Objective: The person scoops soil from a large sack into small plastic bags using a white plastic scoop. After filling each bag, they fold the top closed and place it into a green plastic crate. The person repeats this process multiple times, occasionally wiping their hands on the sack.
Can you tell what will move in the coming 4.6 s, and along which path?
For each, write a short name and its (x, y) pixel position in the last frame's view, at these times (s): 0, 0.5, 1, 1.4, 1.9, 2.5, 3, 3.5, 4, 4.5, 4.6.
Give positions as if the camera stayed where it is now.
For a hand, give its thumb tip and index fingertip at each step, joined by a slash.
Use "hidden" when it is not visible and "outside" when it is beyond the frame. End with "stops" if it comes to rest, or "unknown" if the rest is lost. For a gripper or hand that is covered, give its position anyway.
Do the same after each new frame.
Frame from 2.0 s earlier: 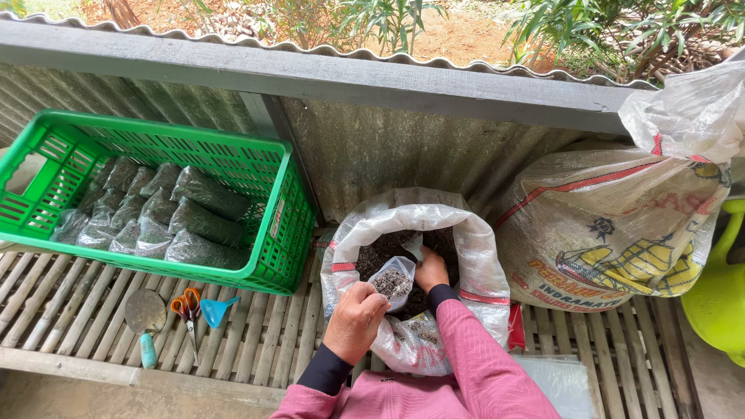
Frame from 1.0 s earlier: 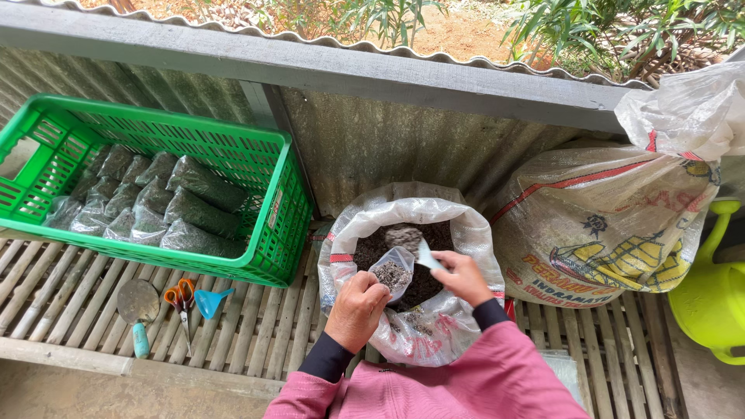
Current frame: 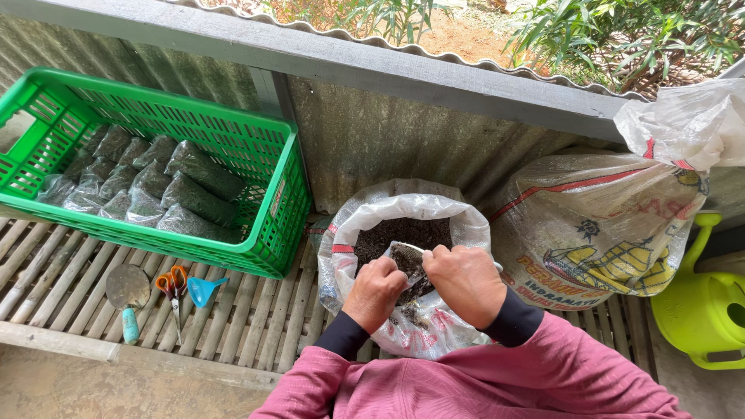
white plastic scoop: (421, 253) (445, 231) (422, 228) (430, 219) (456, 209) (467, 188) (473, 175) (429, 187) (407, 218) (436, 248) (434, 248)
clear plastic bag of soil: (406, 270) (401, 262) (399, 271) (405, 265) (412, 246) (433, 245) (427, 250) (411, 248) (400, 271) (408, 259) (418, 253)
left hand: (407, 287)/(401, 284) (398, 273)/(389, 267) (385, 271)/(385, 268) (385, 257)/(389, 257) (406, 252)/(410, 249) (404, 258)/(384, 226) (413, 307)/(408, 273) (405, 279)/(377, 225) (398, 266)/(395, 261) (411, 247)/(413, 240) (413, 250)/(419, 241)
right hand: (443, 269)/(439, 264) (455, 265)/(443, 241) (421, 264)/(421, 258) (431, 256)/(431, 248) (436, 261)/(444, 230) (447, 245)/(455, 238) (449, 236)/(456, 231) (419, 242)/(424, 235) (402, 262)/(404, 254) (409, 298)/(421, 259) (406, 306)/(416, 261)

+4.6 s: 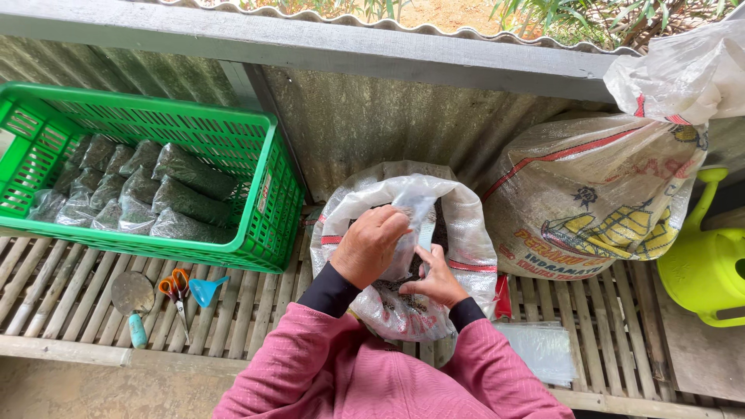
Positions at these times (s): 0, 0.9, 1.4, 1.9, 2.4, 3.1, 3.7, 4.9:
white plastic scoop: (426, 230) (411, 239) (399, 245) (369, 243) (417, 234) (424, 229) (412, 235) (401, 235)
clear plastic bag of soil: (403, 239) (393, 240) (394, 284) (385, 285) (388, 262) (394, 252) (392, 258) (391, 264)
left hand: (398, 235)/(402, 226) (388, 260)/(388, 252) (384, 311)/(387, 310) (377, 313)/(379, 312) (385, 283)/(379, 282) (395, 262)/(391, 258) (388, 285)/(383, 286) (388, 292)/(385, 290)
right hand: (402, 291)/(410, 245) (417, 271)/(416, 237) (414, 258)/(408, 242) (376, 254)/(372, 239) (438, 250)/(431, 231) (453, 239)/(436, 223) (429, 241)/(417, 227) (421, 249)/(415, 234)

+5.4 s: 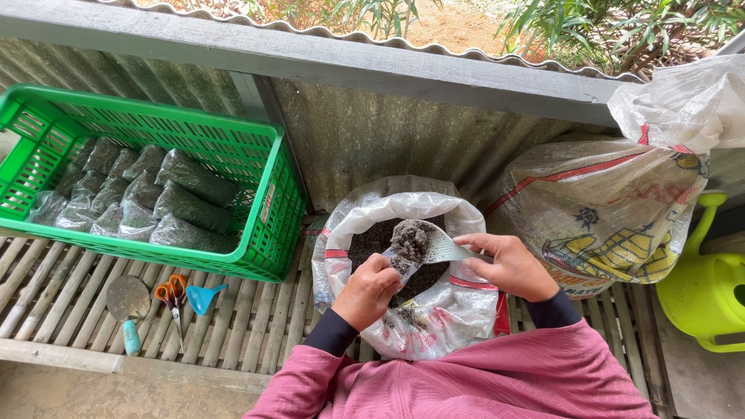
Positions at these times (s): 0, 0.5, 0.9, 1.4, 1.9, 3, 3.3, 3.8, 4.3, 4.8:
white plastic scoop: (438, 247) (446, 229) (393, 242) (378, 250) (437, 238) (427, 285) stops
clear plastic bag of soil: (399, 265) (395, 261) (392, 283) (390, 289) (393, 267) (393, 256) (389, 260) (392, 259) (396, 265) (394, 259)
left hand: (399, 288)/(396, 283) (390, 283)/(387, 280) (384, 314)/(382, 313) (384, 319)/(382, 319) (387, 294)/(386, 291) (388, 270)/(386, 267) (374, 272)/(376, 260) (377, 252)/(372, 249) (382, 263)/(374, 261) (393, 263)/(379, 223)
right hand: (468, 264)/(455, 241) (473, 249)/(461, 234) (408, 252)/(401, 239) (389, 261)/(385, 247) (464, 258)/(456, 240) (422, 270)/(417, 237) (406, 259)/(408, 253) (417, 247)/(418, 243) (417, 259)/(424, 254) (405, 243)/(405, 244)

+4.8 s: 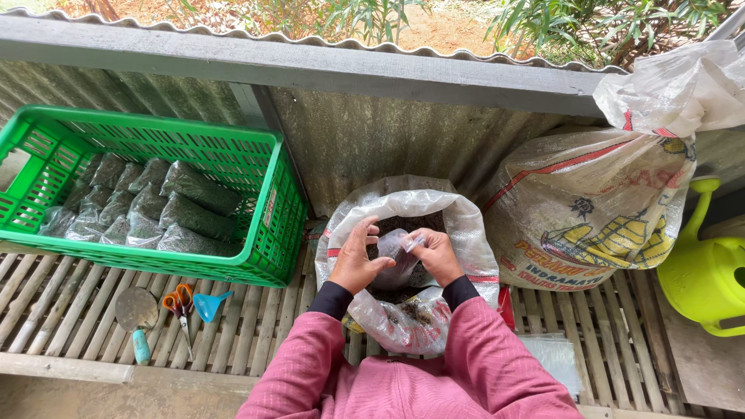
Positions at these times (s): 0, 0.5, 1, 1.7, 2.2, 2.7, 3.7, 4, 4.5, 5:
clear plastic bag of soil: (393, 258) (395, 263) (392, 262) (395, 267) (407, 270) (403, 268) (394, 256) (390, 258) (390, 266) (390, 278)
left hand: (392, 261)/(377, 223) (386, 246)/(384, 251) (383, 244)/(384, 247) (386, 249)/(374, 234) (404, 293)/(405, 250) (403, 281)/(398, 257) (368, 236)/(363, 234) (369, 239)/(363, 241) (379, 264)/(369, 247) (363, 265)/(360, 255)
right hand: (404, 242)/(404, 243) (407, 240)/(403, 244) (397, 253)/(398, 250) (406, 295)/(401, 257) (404, 285)/(402, 248) (407, 286)/(402, 257) (429, 270)/(427, 252) (438, 260)/(418, 258) (438, 271)/(420, 267) (436, 279)/(414, 274)

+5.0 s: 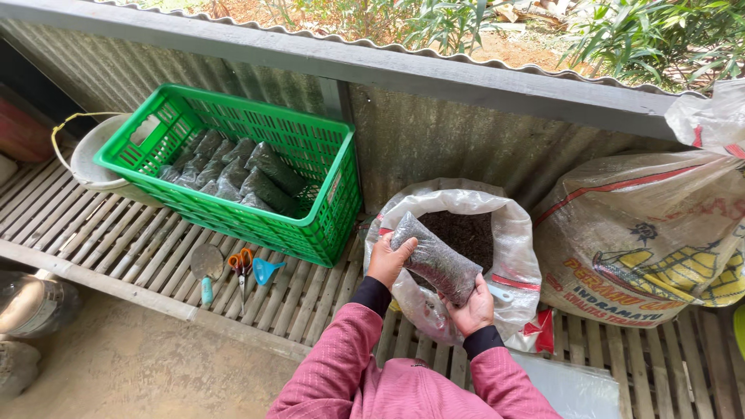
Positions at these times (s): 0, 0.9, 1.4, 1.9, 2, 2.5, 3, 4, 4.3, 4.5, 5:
clear plastic bag of soil: (436, 261) (259, 217) (225, 180) (247, 149) (252, 146) (277, 157) (294, 169) (301, 176) (296, 170) stops
left hand: (415, 240)/(412, 234) (197, 203)/(214, 200) (171, 174)/(177, 171) (212, 143)/(214, 143) (220, 140)/(221, 137) (262, 150)/(264, 147) (279, 158)/(273, 154) (291, 168)/(283, 166) (291, 165)/(286, 146) stops
right hand: (480, 271)/(459, 264) (319, 215)/(296, 207) (291, 174)/(268, 170) (298, 149)/(282, 146) (300, 145)/(288, 144) (301, 146)/(305, 153) (320, 168)/(319, 178) (307, 187)/(324, 179) (309, 168)/(329, 171) (296, 164)/(317, 160) (286, 152)/(304, 137)

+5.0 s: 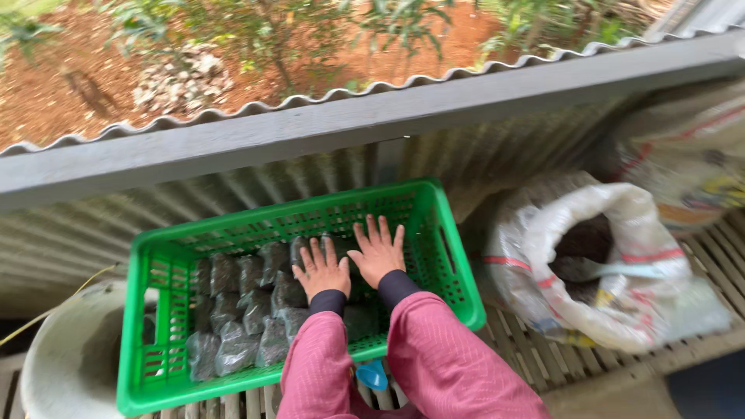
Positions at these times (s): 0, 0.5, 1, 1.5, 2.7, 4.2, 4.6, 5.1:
empty clear plastic bag: (695, 310) (695, 310) (695, 310) (695, 310) (695, 310) (695, 310) (714, 317) outside
left hand: (346, 260)/(326, 238) (412, 253)/(396, 223) (540, 283)/(526, 246) (667, 350)/(658, 308) outside (704, 353)/(678, 333) (724, 332)/(696, 303) outside
right hand: (350, 252)/(358, 223) (418, 254)/(433, 219) (558, 290)/(588, 254) (699, 357)/(740, 332) outside (717, 325)/(719, 323) (741, 327)/(744, 325) outside

